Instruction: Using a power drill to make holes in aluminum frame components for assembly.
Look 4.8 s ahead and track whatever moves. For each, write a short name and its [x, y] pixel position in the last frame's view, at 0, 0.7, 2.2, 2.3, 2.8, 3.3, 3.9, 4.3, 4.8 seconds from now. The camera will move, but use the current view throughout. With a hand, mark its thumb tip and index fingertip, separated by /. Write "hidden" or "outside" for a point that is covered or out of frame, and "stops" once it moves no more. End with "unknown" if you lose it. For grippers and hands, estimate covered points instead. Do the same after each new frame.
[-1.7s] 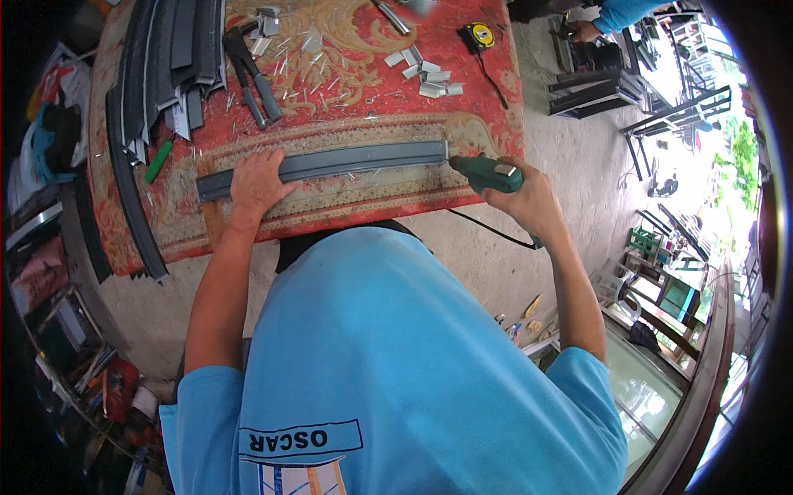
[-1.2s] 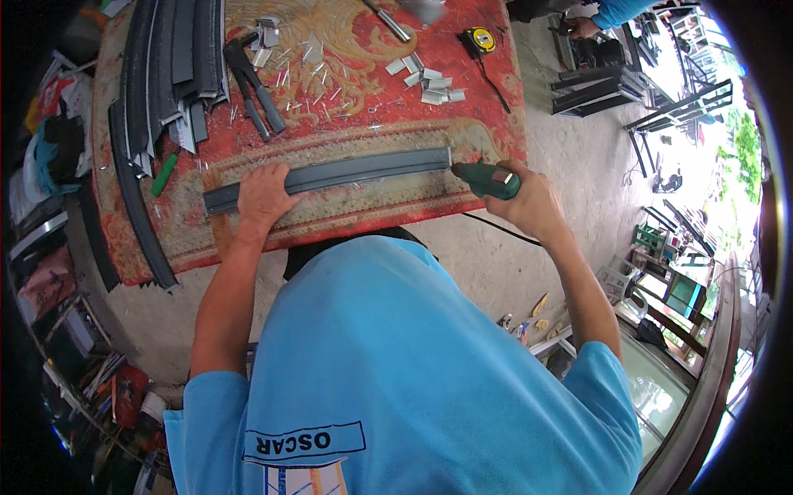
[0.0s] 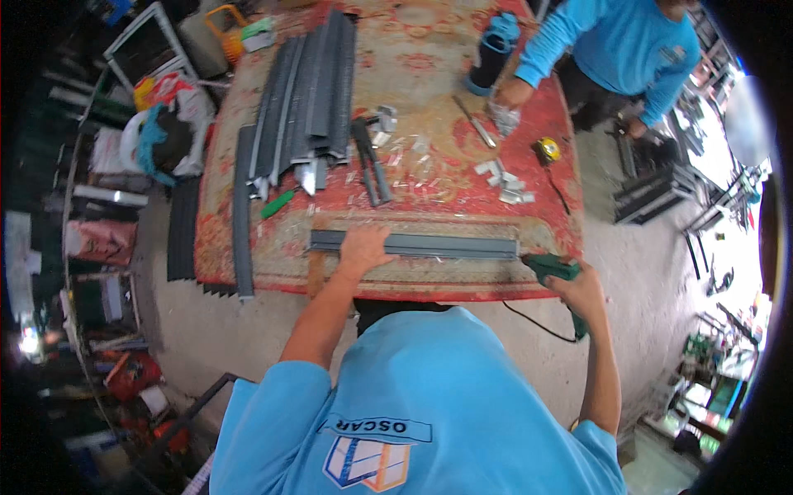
green corded power drill: [554, 270] [562, 310] [478, 302] [477, 297] [473, 297] [492, 311] [495, 326] [477, 295] [335, 257]
gray aluminum frame profile: [414, 245] [404, 233] [218, 210] stops
gray aluminum frame profile: hidden [246, 124] [245, 118] [239, 117] [225, 106] [403, 147] [395, 244] stops
left hand: [394, 259]/[383, 238] [387, 259]/[369, 227] [257, 147]/[255, 151] [247, 145]/[247, 149] [266, 155]/[255, 148] [385, 210]/[370, 177] [382, 260]/[380, 229] [404, 262]/[400, 233] [407, 248]/[406, 240]
right hand: [549, 282]/[561, 264] [555, 319]/[570, 307] [463, 317]/[489, 301] [462, 313]/[489, 295] [460, 314]/[489, 293] [481, 325]/[503, 307] [485, 341]/[508, 325] [464, 320]/[490, 286] [335, 281]/[347, 241]

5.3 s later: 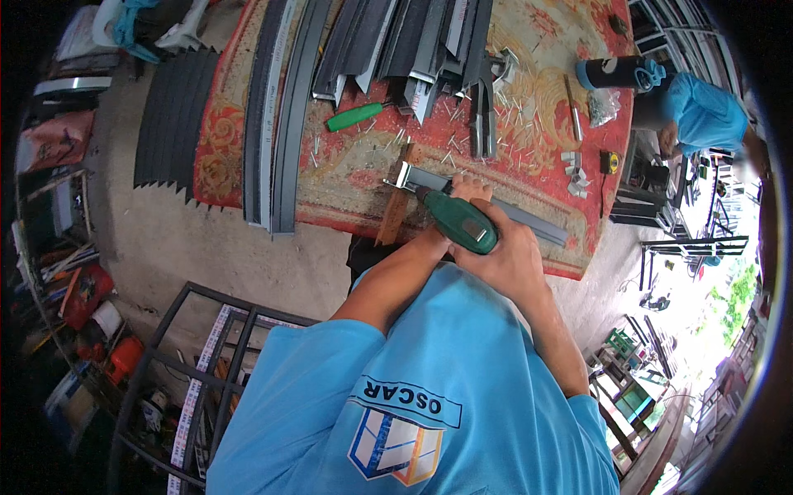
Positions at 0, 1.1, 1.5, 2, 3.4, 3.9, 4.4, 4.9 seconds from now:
green corded power drill: [460, 220] [459, 223] [453, 221] [457, 226] [450, 221] [435, 198] [424, 201] [458, 199]
gray aluminum frame profile: [494, 205] [495, 208] [499, 206] [500, 209] [501, 204] [423, 175] [417, 172] [424, 174]
left hand: [482, 205]/[478, 198] [482, 201]/[481, 195] [479, 200]/[478, 193] [486, 206]/[484, 198] [485, 203]/[483, 197] [474, 193]/[471, 182] [460, 179]/[461, 164] [459, 166]/[475, 157]
right hand: [456, 248]/[475, 205] [457, 251]/[474, 208] [456, 249]/[467, 204] [454, 255]/[468, 206] [454, 252]/[462, 201] [446, 220]/[451, 175] [436, 234]/[440, 186] [459, 226]/[470, 179]

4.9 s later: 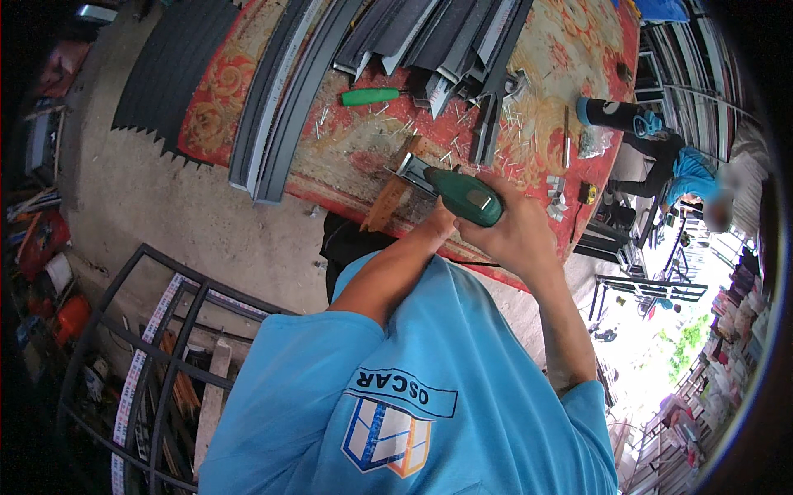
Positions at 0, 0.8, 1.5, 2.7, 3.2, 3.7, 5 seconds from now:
green corded power drill: [466, 196] [463, 192] [451, 190] [491, 192] [576, 285] [558, 286] [563, 272]
gray aluminum frame profile: [418, 170] [415, 171] [414, 170] [412, 168] [470, 204] [465, 208] [463, 208]
left hand: [453, 168]/[471, 163] [463, 176]/[483, 178] [464, 201]/[481, 181] [479, 206]/[484, 180] [465, 226]/[482, 188] [480, 232]/[484, 208] [480, 233]/[483, 209]
right hand: [464, 222]/[479, 179] [463, 217]/[478, 175] [450, 216]/[468, 175] [492, 221]/[508, 179] [572, 294]/[577, 281] [555, 297]/[564, 284] [560, 283]/[568, 269]

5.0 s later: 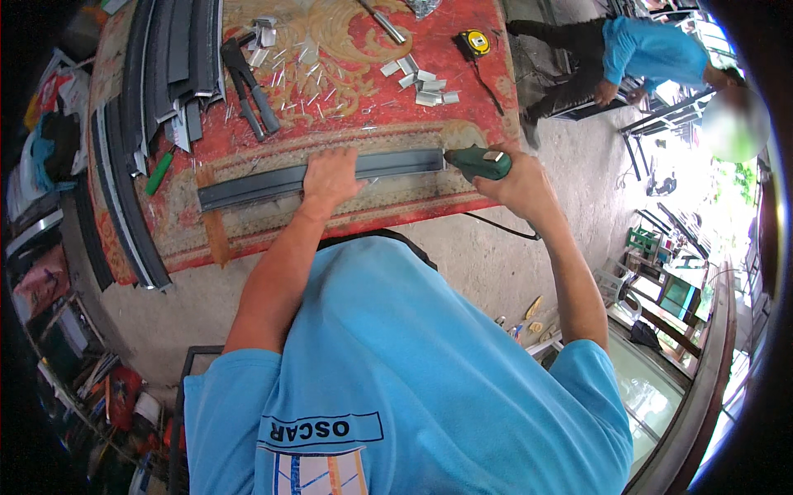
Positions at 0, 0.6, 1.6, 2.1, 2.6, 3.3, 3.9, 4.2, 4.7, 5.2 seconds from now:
green corded power drill: [480, 163] [476, 151] [485, 181] [483, 181] [475, 184] [484, 165] [493, 178] [521, 174] [506, 231] [414, 234]
gray aluminum frame profile: [322, 174] [320, 175] [323, 173] [323, 174] [323, 173] [322, 173] [321, 169] [317, 168] [154, 113] [100, 166]
left hand: [363, 184]/[348, 159] [364, 183]/[349, 160] [363, 182]/[348, 156] [363, 182]/[348, 156] [362, 182]/[347, 155] [365, 182]/[350, 157] [368, 179]/[355, 155] [368, 176]/[357, 153] [207, 120]/[178, 105] [122, 146]/[111, 157]
right hand: [481, 180]/[491, 153] [479, 165]/[486, 145] [484, 201]/[495, 174] [482, 201]/[495, 172] [474, 204]/[487, 174] [487, 185]/[492, 159] [488, 185]/[491, 168] [520, 183]/[525, 168] [498, 230]/[510, 222] [404, 243]/[424, 222]

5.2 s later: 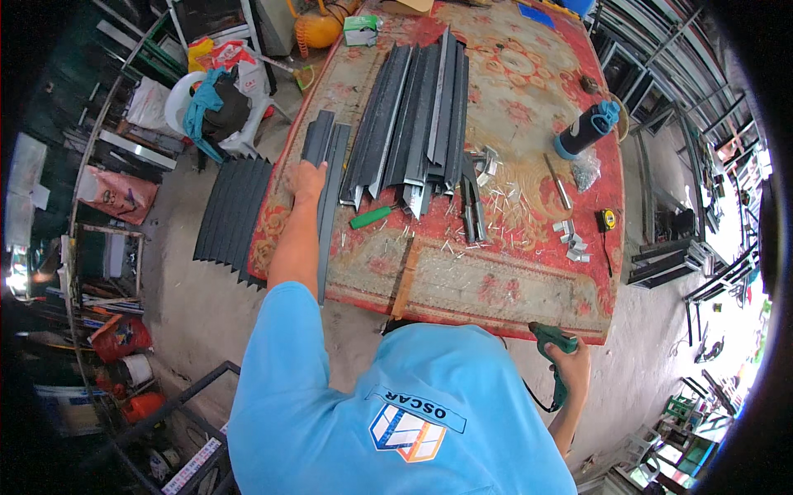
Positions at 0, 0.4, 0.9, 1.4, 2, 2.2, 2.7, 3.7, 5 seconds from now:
green corded power drill: [554, 343] [545, 351] [532, 343] [524, 341] [533, 343] [543, 342] [564, 349] [510, 295] [450, 287]
gray aluminum frame profile: [313, 167] [312, 204] stops
gray aluminum frame profile: [364, 126] [370, 125] [371, 120] [386, 107] [382, 118] [393, 119] [518, 256] [495, 277] [504, 282]
left hand: [326, 166]/[306, 165] [364, 165]/[357, 166] [370, 146]/[364, 153] [370, 127]/[399, 141] [380, 172]/[386, 168] [399, 190]/[405, 172] [480, 276]/[479, 235] [487, 284]/[485, 268] [491, 281]/[490, 275]
right hand: [549, 346]/[559, 337] [538, 356]/[552, 349] [523, 353]/[544, 341] [515, 353]/[535, 337] [527, 355]/[543, 338] [537, 353]/[551, 336] [560, 359]/[570, 345] [505, 319]/[522, 283] [450, 308]/[464, 275]

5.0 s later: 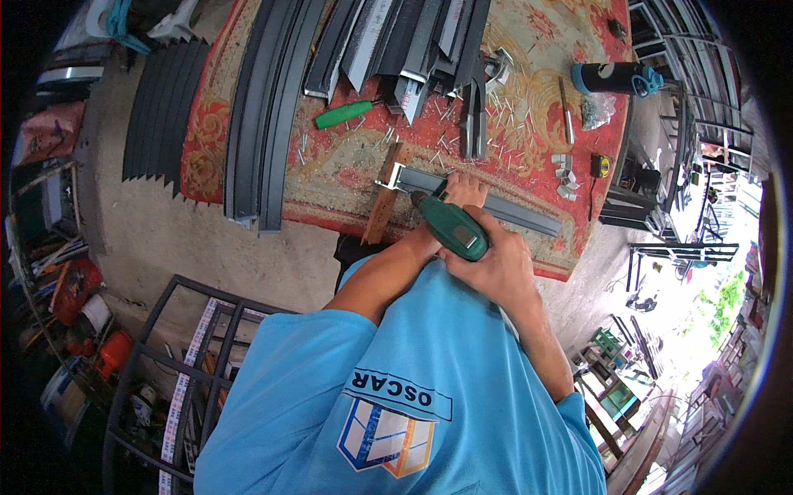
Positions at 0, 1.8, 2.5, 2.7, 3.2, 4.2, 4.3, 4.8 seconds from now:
green corded power drill: [451, 226] [423, 203] [453, 205] [452, 203] [448, 201] [429, 200] [431, 189] [471, 181]
gray aluminum frame profile: [488, 203] [529, 218] [411, 176] [411, 175] [408, 176] [408, 173] [408, 172] [479, 200]
left hand: [474, 198]/[473, 191] [460, 193]/[459, 181] [463, 179]/[485, 182] [467, 183]/[486, 185] [471, 187]/[488, 184] [484, 202]/[487, 183] [481, 202]/[484, 182] [481, 193]/[486, 158]
right hand: [450, 255]/[467, 213] [432, 231]/[440, 184] [453, 231]/[466, 185] [450, 231]/[465, 185] [447, 227]/[460, 186] [436, 231]/[442, 182] [435, 213]/[446, 169] [475, 219]/[493, 170]

